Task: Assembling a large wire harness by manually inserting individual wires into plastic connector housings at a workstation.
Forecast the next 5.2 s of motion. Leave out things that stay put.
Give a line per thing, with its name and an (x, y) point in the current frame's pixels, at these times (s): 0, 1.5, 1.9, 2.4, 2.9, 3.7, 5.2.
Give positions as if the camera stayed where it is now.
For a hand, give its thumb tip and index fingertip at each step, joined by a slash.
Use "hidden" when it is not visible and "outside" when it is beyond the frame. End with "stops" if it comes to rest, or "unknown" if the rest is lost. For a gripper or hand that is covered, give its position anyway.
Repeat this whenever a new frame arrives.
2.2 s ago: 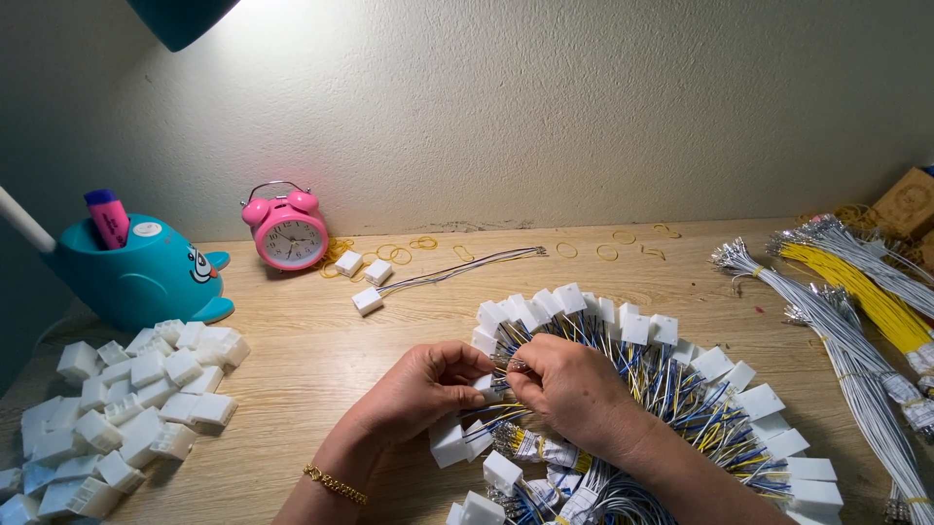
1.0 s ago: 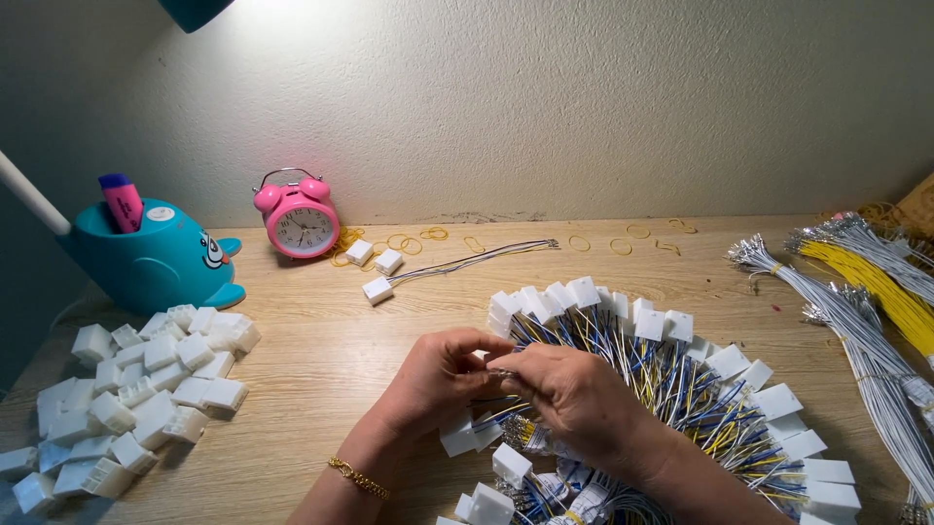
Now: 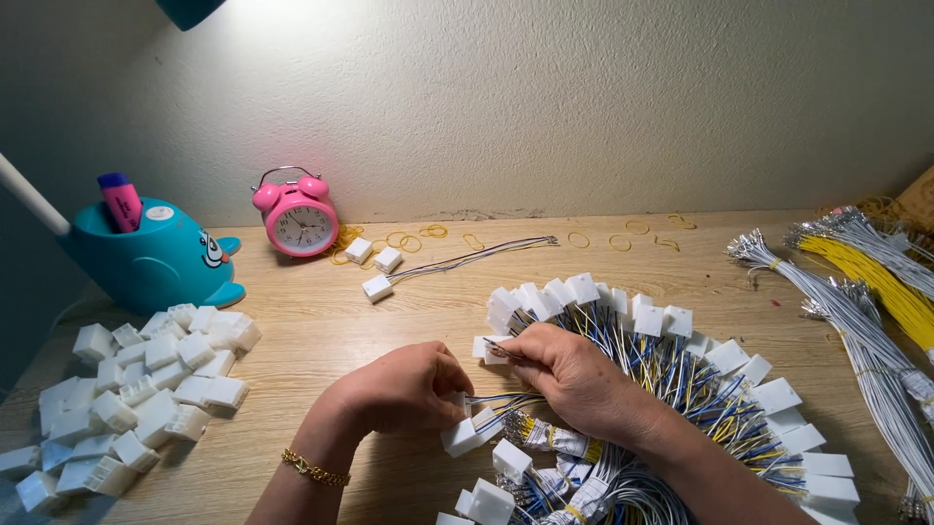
white plastic connector housing: (461, 404) (470, 362) (470, 361) (473, 362) (473, 361) (479, 364) (493, 362)
small bunch of loose wires: (501, 347) (499, 357) (501, 351) (528, 327) (529, 333) (514, 336) (517, 341)
left hand: (457, 417)/(472, 407) (494, 360)/(493, 366) (473, 366)/(495, 344) (471, 366)/(493, 345) (475, 364)/(495, 343) (482, 366)/(497, 348) (491, 369)/(505, 348)
right hand: (508, 368)/(486, 358) (507, 376)/(509, 375) (508, 362)/(509, 371) (520, 364)/(528, 373) (519, 367)/(524, 376) (511, 361)/(520, 374) (523, 353)/(521, 360)

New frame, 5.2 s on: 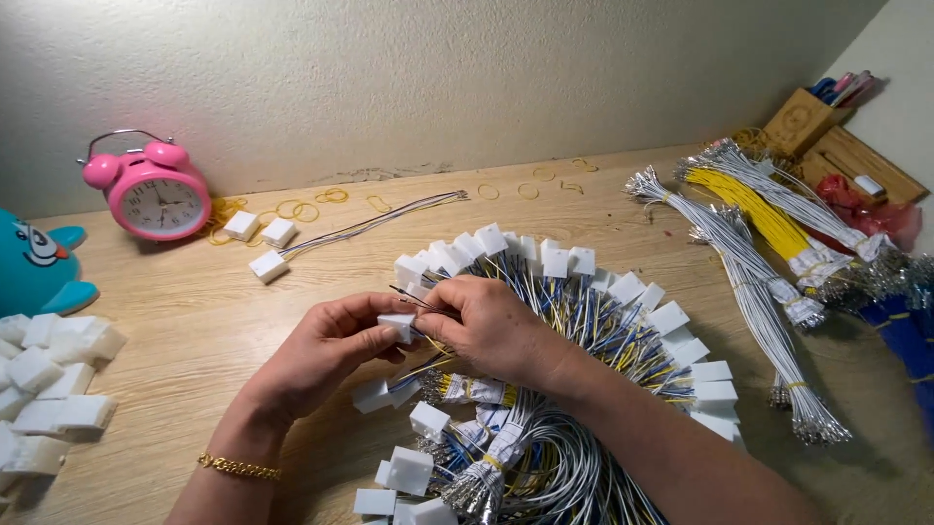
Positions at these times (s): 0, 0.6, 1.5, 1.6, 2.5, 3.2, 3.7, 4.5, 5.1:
white plastic connector housing: (372, 395) (372, 395) (372, 395) (372, 395) (372, 395) (387, 352) (389, 330) stops
white plastic connector housing: (404, 388) (404, 388) (404, 388) (404, 388) (404, 388) (410, 361) (420, 342) stops
small bunch of loose wires: (417, 300) (478, 253) (392, 343) (376, 339) (408, 298) (420, 294) (443, 306) (437, 319) (427, 316)
left hand: (396, 333)/(411, 309) (388, 326)/(399, 299) (394, 339)/(403, 318) (391, 341)/(397, 324) (411, 353)/(407, 323) (407, 380)/(410, 313) (420, 340)/(426, 317) (424, 324)/(424, 326) (400, 333)/(416, 312)
right hand: (425, 313)/(425, 320) (462, 264)/(461, 276) (393, 352)/(406, 337) (378, 360)/(391, 346) (410, 307)/(404, 316) (426, 306)/(428, 317) (454, 304)/(451, 319) (443, 312)/(448, 321) (448, 313)/(450, 325)

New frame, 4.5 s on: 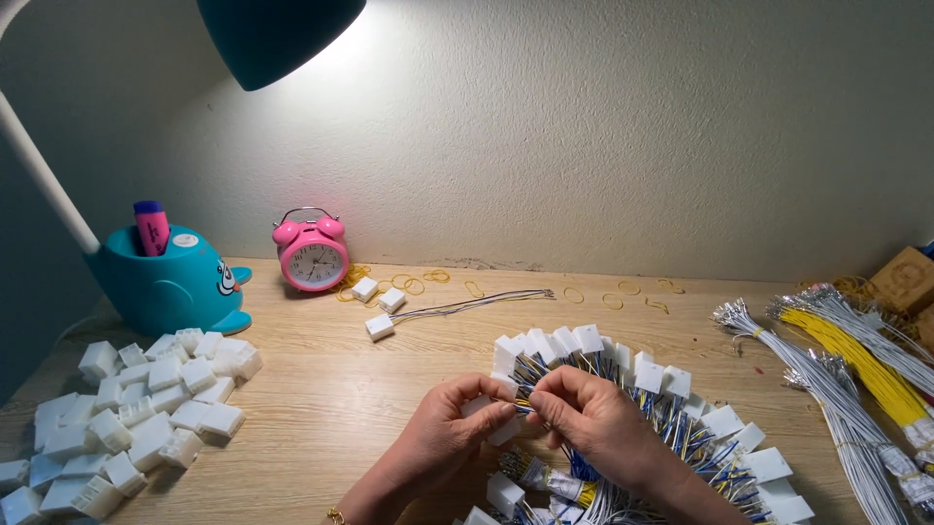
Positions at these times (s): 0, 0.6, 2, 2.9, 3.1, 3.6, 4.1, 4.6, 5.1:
white plastic connector housing: (479, 407) (474, 402) (488, 397) (496, 405) (496, 406) (497, 404) (495, 402) (497, 403) (489, 387)
small bunch of loose wires: (525, 404) (517, 399) (525, 404) (526, 397) (527, 395) (524, 393) (522, 387) (527, 397) (534, 383)
left hand: (512, 406)/(512, 408) (492, 409)/(506, 394) (493, 414)/(499, 379) (500, 422)/(506, 395) (501, 424)/(508, 397) (501, 420)/(508, 395) (499, 417)/(507, 393) (505, 418)/(509, 399) (498, 402)/(498, 369)
right hand: (533, 399)/(534, 408) (536, 401)/(536, 412) (532, 405)/(539, 422) (529, 403)/(541, 418) (525, 404)/(537, 418) (527, 405)/(531, 422) (530, 405)/(537, 416) (526, 405)/(534, 416) (554, 391)/(533, 384)

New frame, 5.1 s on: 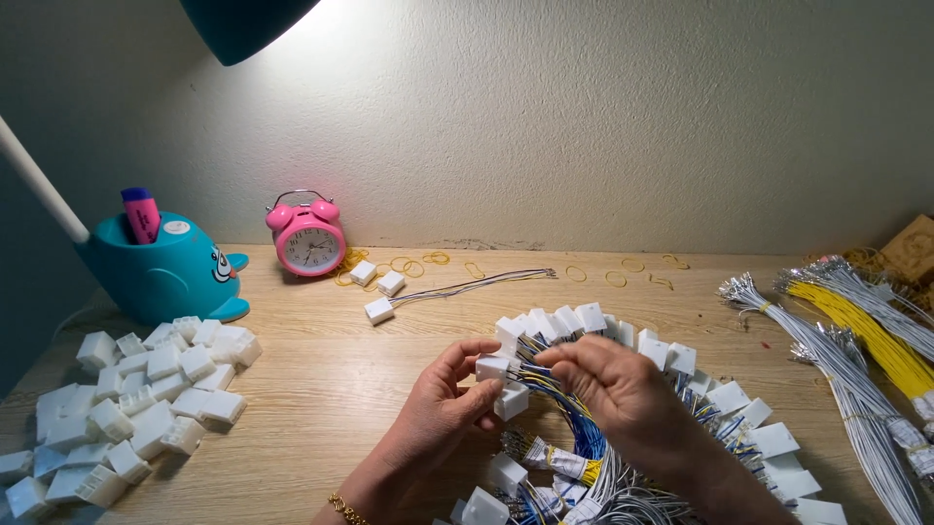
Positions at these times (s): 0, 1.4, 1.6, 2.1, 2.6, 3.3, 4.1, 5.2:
white plastic connector housing: (492, 369) (512, 360) (512, 360) hidden hidden hidden hidden hidden
small bunch of loose wires: (537, 365) (541, 385) (544, 388) (542, 397) (536, 395) (529, 396) stops
left hand: (501, 384)/(500, 351) (498, 399)/(502, 376) (500, 402)/(504, 375) (511, 413)/(503, 375) (509, 414)/(503, 376) (508, 413)/(503, 379) (506, 407)/(499, 377) (501, 401)/(496, 374)
right hand: (557, 372)/(536, 365) (553, 389)/(545, 397) (555, 393)/(558, 405) (563, 401)/(567, 411) (551, 396)/(555, 405) (530, 404)/(540, 403) (538, 394)/(541, 400) (532, 394)/(536, 403)

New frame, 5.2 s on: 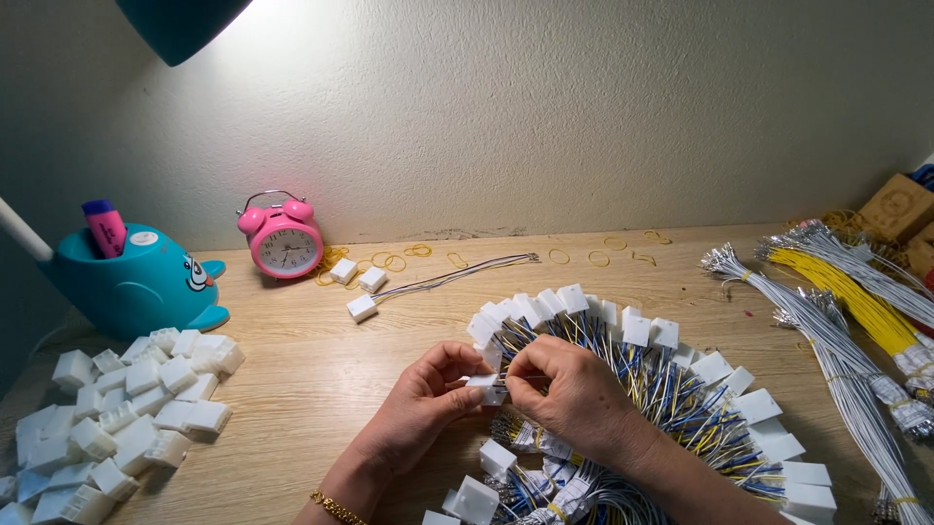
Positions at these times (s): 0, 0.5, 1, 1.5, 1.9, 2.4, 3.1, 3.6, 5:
large fanned wire harness: (644, 417) (644, 417) (644, 417) (627, 446) (617, 457) (624, 476) (553, 432) stops
white plastic connector housing: (486, 388) (487, 391) (474, 384) (468, 443) (468, 443) (468, 443) hidden hidden hidden
left hand: (482, 392)/(476, 364) (487, 394)/(480, 371) (481, 386)/(475, 363) (467, 370)/(462, 360) (429, 368)/(429, 353) (385, 422)/(384, 379) (420, 417)/(414, 391) (423, 439)/(413, 383) (374, 374)/(389, 367)
right hand: (512, 382)/(516, 391) (507, 384)/(511, 392) (598, 490)/(588, 449) (586, 521)/(551, 437) (623, 488)/(536, 441) (592, 505)/(542, 508) (397, 310)/(383, 305) (362, 296)/(365, 296) unknown

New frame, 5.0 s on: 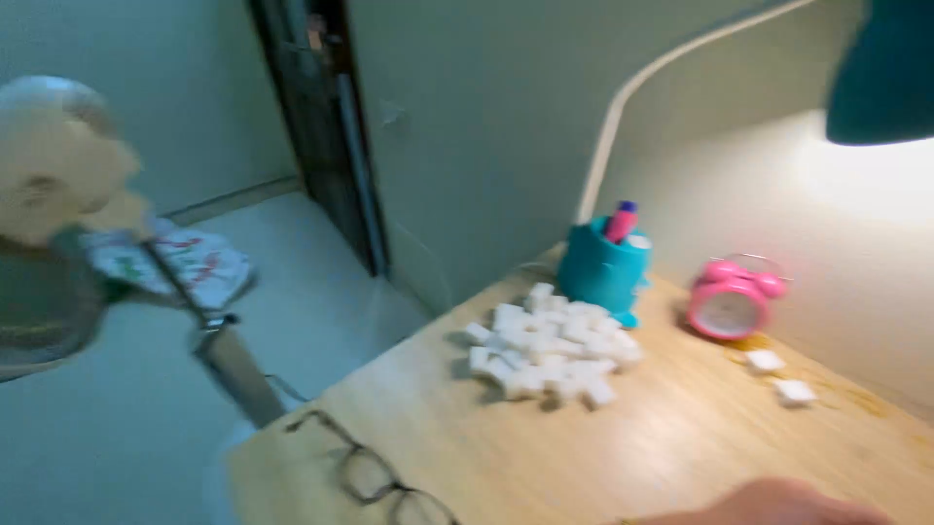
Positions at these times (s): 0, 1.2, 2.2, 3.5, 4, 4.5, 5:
left hand: (767, 498)/(767, 498) outside outside outside outside stops

